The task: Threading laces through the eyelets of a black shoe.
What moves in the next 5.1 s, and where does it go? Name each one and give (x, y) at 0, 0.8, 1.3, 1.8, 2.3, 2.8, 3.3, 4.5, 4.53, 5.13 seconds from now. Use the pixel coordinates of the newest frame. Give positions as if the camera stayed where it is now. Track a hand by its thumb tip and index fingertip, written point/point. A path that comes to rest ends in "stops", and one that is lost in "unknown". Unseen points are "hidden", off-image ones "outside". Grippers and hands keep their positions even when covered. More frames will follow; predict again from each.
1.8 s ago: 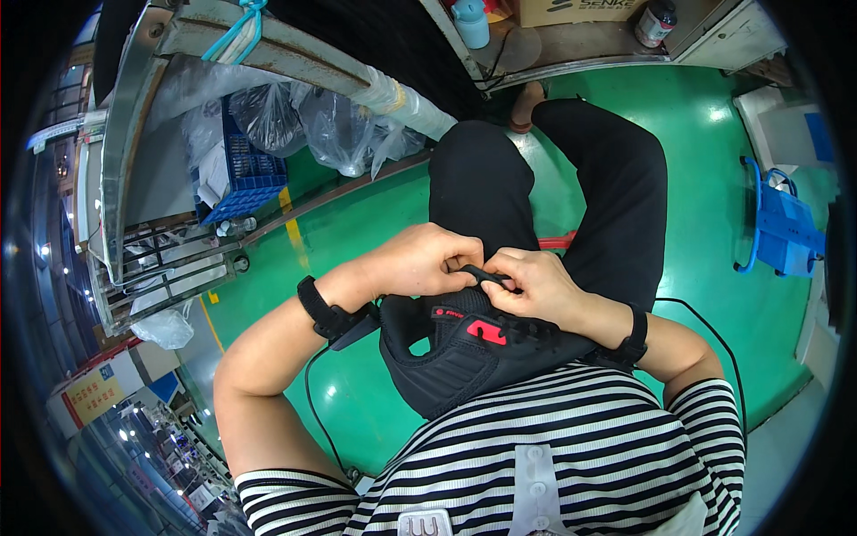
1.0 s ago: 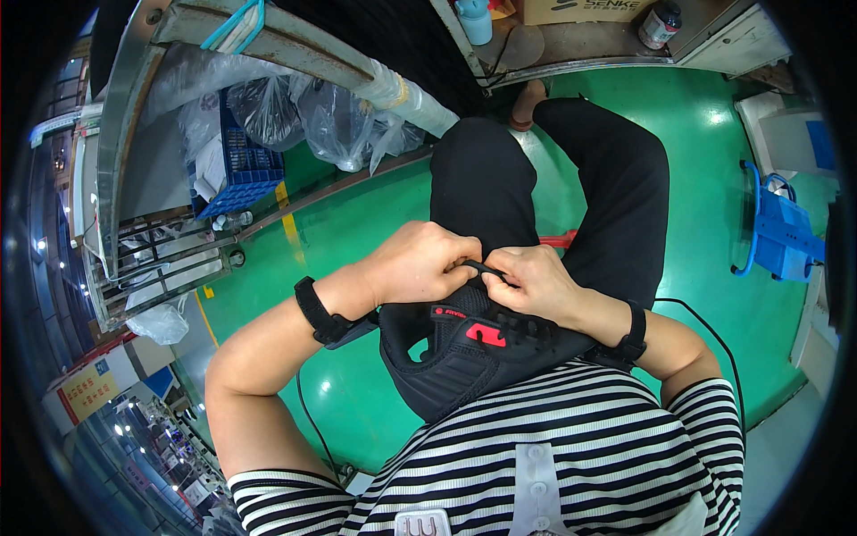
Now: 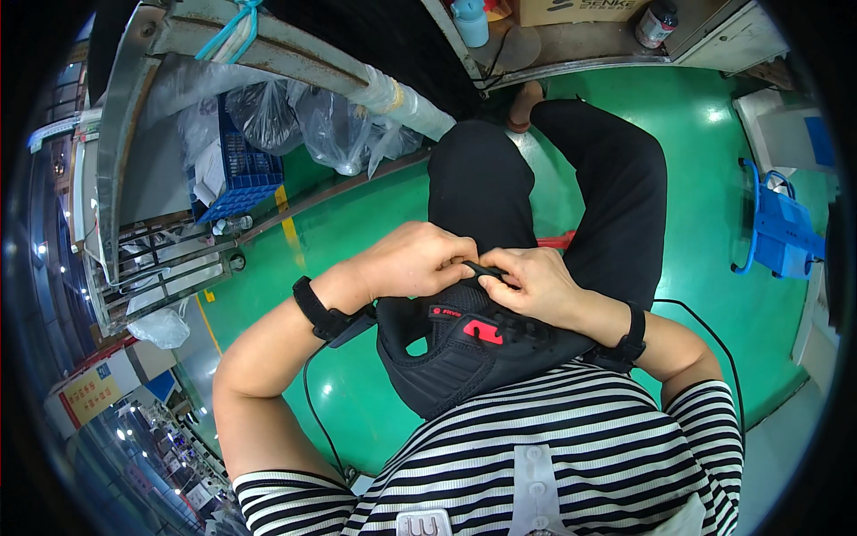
black shoe upper with red tabs: (477, 342) (480, 336) (479, 337) (484, 330) (481, 332) (480, 332) (479, 327) (466, 318) (468, 319) (474, 317)
black shoelace: (522, 326) (525, 309) (525, 309) (531, 304) (531, 309) (528, 310) (512, 307) (518, 288) (520, 287) (512, 296)
left hand: (461, 274)/(466, 265) (466, 275)/(465, 264) (469, 278)/(472, 267) (474, 274)/(474, 262) (469, 273)/(471, 263) (464, 271)/(465, 261) (460, 260)/(466, 254) (493, 263)/(483, 257) (496, 265)/(485, 259) (464, 258)/(465, 219)
right hand: (486, 284)/(498, 277) (496, 250)/(490, 255) (496, 255)/(494, 258) (497, 260)/(497, 263) (495, 265)/(494, 263) (490, 263)/(488, 256) (499, 254)/(497, 249) (511, 251)/(517, 251) (510, 254)/(518, 253) (498, 234)/(490, 234)

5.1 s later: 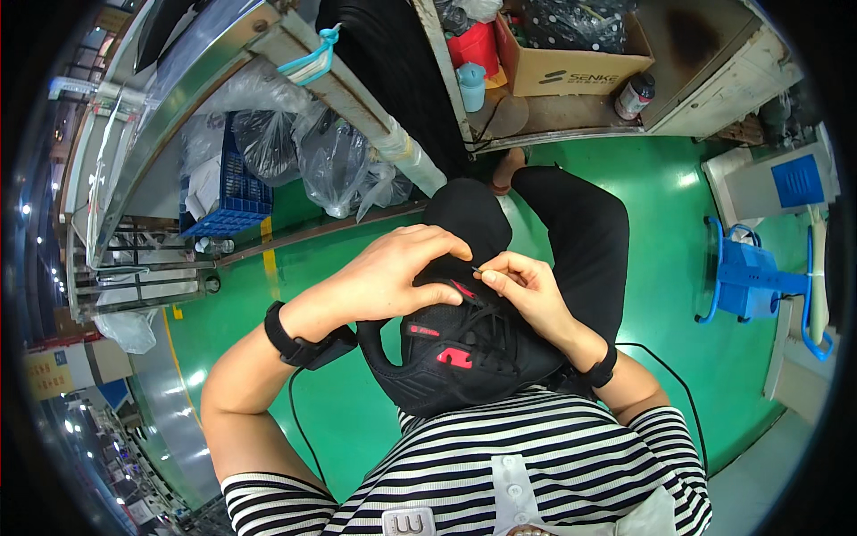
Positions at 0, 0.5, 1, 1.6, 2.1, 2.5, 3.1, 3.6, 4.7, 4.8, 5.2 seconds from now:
black shoe upper with red tabs: (462, 343) (471, 351) (486, 343) (486, 339) (482, 337) (486, 335) (487, 334) (488, 329) stops
black shoelace: (493, 330) (487, 341) (496, 335) (493, 334) (498, 325) (524, 329) (529, 328) (527, 325) (521, 325) stops
left hand: (457, 291)/(461, 259) (431, 307)/(437, 293) (432, 297)/(437, 290) (436, 294)/(446, 282) (460, 277)/(463, 265) (470, 263)/(473, 252) stops
right hand: (485, 275)/(477, 276) (485, 289)/(484, 283) (496, 283)/(496, 275) (477, 293)/(481, 285) (484, 286)/(488, 268) (494, 285)/(504, 262) (501, 278)/(501, 263) (498, 272)/(495, 255) (495, 272)/(491, 259) (496, 273)/(492, 259) (494, 272)/(496, 264)

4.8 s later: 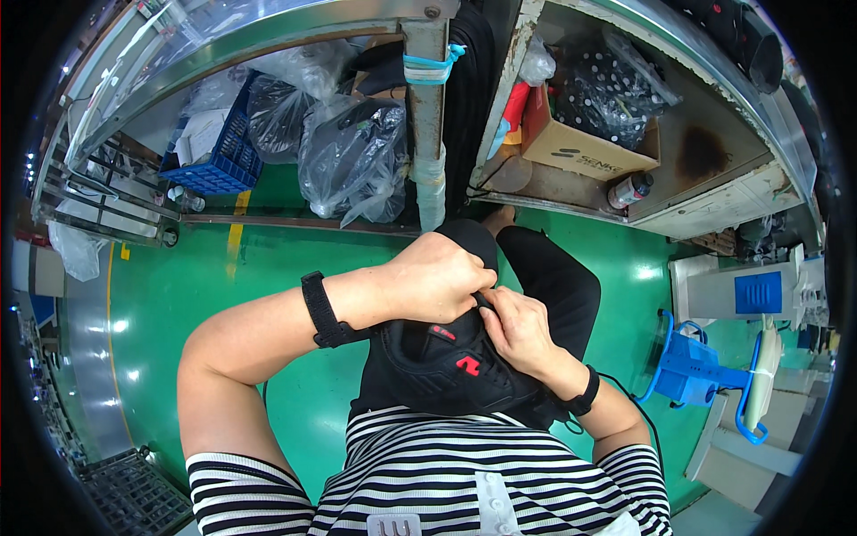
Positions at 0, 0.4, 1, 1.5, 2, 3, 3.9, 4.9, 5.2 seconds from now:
black shoe upper with red tabs: (465, 359) (461, 358) (462, 356) (457, 353) (455, 351) (443, 358) stops
black shoelace: (497, 364) (492, 363) (491, 360) (484, 359) (486, 357) (475, 361) stops

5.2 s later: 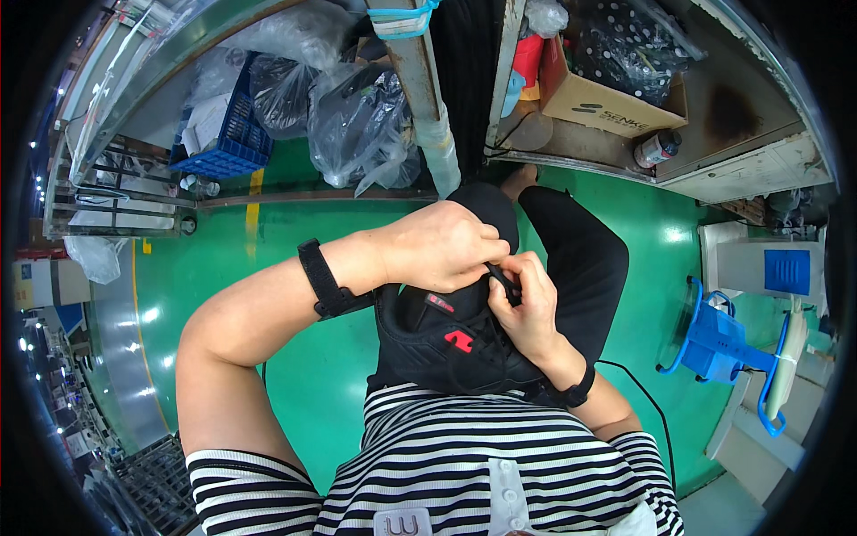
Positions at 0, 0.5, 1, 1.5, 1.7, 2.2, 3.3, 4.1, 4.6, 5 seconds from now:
black shoe upper with red tabs: (455, 335) (454, 336) (451, 335) (455, 334) (456, 333) (468, 321) (498, 352) (508, 352) stops
black shoelace: (489, 339) (486, 340) (485, 338) (487, 336) (488, 338) (497, 323) (512, 343) (544, 323) (547, 333) (541, 340)
left hand: (479, 273)/(483, 259) (477, 275)/(479, 261) (476, 274)/(476, 261) (478, 276)/(483, 263) (477, 276)/(484, 266) (492, 264)/(499, 254) (529, 313)/(536, 278) (564, 292)/(575, 289) (557, 304)/(570, 302) (559, 310)/(568, 309)
right hand: (493, 282)/(503, 269) (495, 280)/(503, 271) (491, 281)/(499, 274) (493, 281)/(501, 275) (491, 282)/(500, 280) (503, 272)/(510, 265) (593, 285)/(593, 280) (564, 302)/(564, 295) (570, 317)/(578, 312) (574, 319)/(578, 314)

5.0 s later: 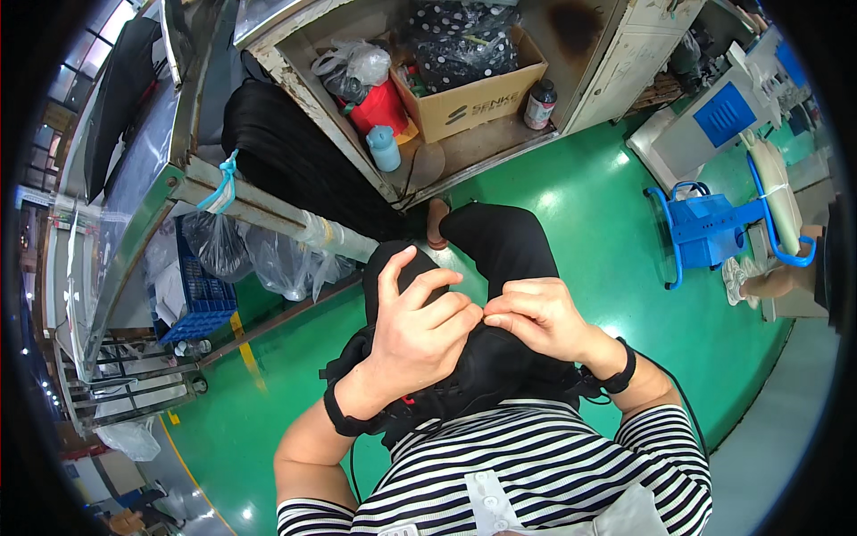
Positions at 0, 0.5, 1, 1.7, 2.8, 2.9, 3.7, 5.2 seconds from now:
black shoe upper with red tabs: (462, 375) (462, 375) (462, 375) (402, 397) (309, 382) (308, 382) (244, 468) (49, 373)
black shoelace: (466, 351) (459, 368) (427, 359) (409, 379) (308, 414) (305, 414) hidden (54, 380)
small thread snips: hidden hidden hidden hidden (70, 321) (70, 321) (70, 321) (47, 338)
left hand: (469, 318)/(472, 314) (478, 339)/(481, 334) (391, 325)/(395, 309) (387, 350)/(374, 354) (327, 368)/(319, 372) (326, 368)/(318, 372) (248, 468)/(253, 474) (56, 377)/(56, 378)
right hand: (489, 318)/(490, 311) (495, 334)/(493, 332) (475, 306)/(471, 307) (429, 364)/(433, 354) (334, 368)/(314, 347) (333, 371)/(312, 350) (158, 414)/(168, 410) (50, 344)/(52, 335)

